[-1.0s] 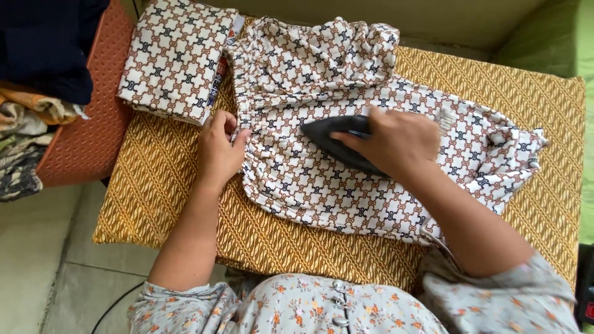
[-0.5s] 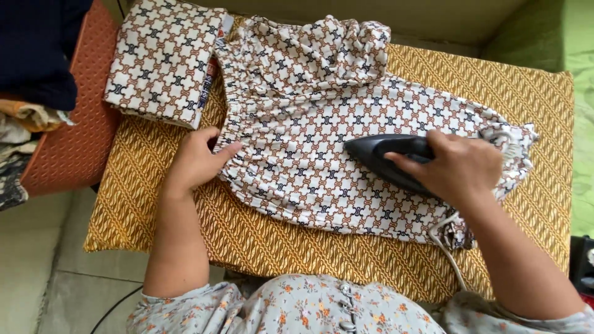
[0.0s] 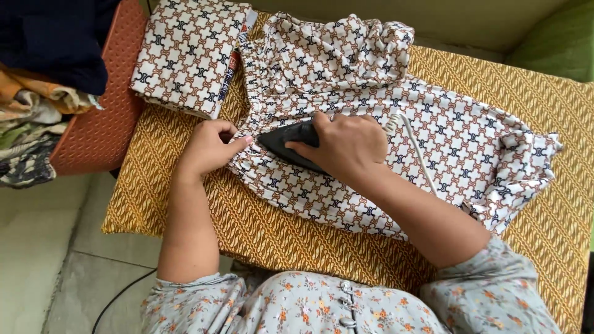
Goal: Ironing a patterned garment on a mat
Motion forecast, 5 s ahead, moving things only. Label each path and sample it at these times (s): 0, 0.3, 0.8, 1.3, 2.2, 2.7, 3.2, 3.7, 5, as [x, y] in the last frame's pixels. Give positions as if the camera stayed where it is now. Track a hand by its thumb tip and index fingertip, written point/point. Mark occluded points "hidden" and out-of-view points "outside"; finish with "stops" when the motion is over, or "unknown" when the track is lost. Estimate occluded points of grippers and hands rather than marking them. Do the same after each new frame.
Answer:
black clothes iron: [311, 146] [319, 148] [318, 151] [416, 194] [301, 170] [395, 206] [352, 200] [297, 182] [372, 213]
left hand: [251, 141]/[239, 145] [249, 143]/[236, 147] [248, 144]/[234, 147] [250, 143]/[235, 143] [246, 157]/[231, 150] [248, 179]/[235, 161] [225, 183]/[222, 170] [229, 173]/[216, 170] [250, 164]/[232, 157]
right hand: [291, 147]/[328, 136] [298, 151]/[335, 138] [294, 154]/[331, 141] [409, 195]/[444, 186] [282, 177]/[317, 165] [384, 210]/[419, 198] [337, 207]/[373, 192] [273, 196]/[309, 185] [349, 231]/[385, 216]

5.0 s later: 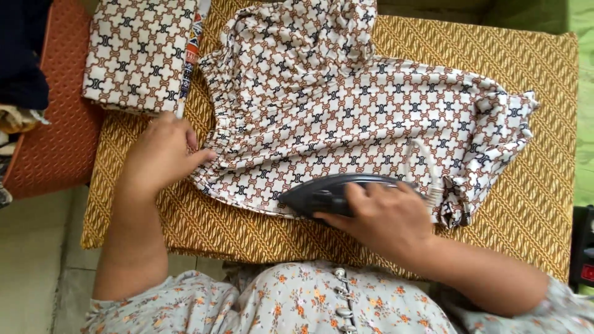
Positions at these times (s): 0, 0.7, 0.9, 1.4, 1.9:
black clothes iron: [343, 198] [391, 163] [392, 149] [512, 93] [556, 88]
left hand: [217, 161]/[197, 156] [322, 208]/[322, 159] [322, 207]/[321, 159] [320, 208]/[326, 162] [320, 215]/[327, 164]
right hand: [321, 219]/[358, 198] [377, 171]/[418, 154] [381, 160]/[416, 134] [509, 79]/[557, 83] [561, 57]/outside

